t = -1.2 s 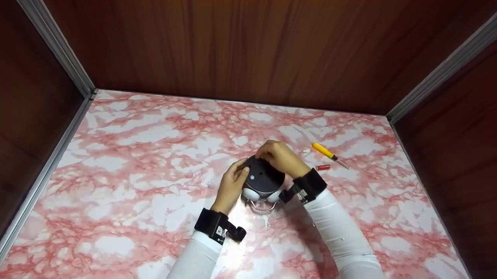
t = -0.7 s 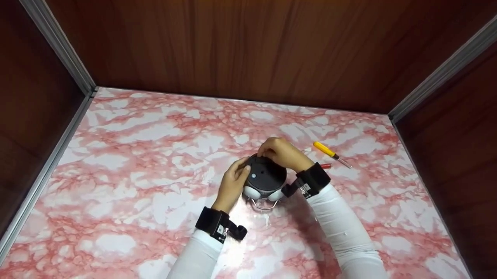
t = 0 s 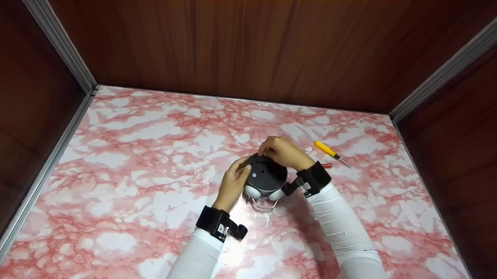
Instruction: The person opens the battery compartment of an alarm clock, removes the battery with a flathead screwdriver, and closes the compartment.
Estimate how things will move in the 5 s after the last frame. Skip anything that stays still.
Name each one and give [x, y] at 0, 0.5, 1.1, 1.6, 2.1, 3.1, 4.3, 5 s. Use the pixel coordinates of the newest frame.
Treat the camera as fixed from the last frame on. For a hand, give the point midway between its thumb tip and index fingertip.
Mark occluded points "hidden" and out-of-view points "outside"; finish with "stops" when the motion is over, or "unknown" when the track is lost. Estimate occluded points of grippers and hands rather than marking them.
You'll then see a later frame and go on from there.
right hand: [266, 151] [265, 152] [267, 154] [268, 157] [265, 162] [270, 170] [284, 177] [285, 176]

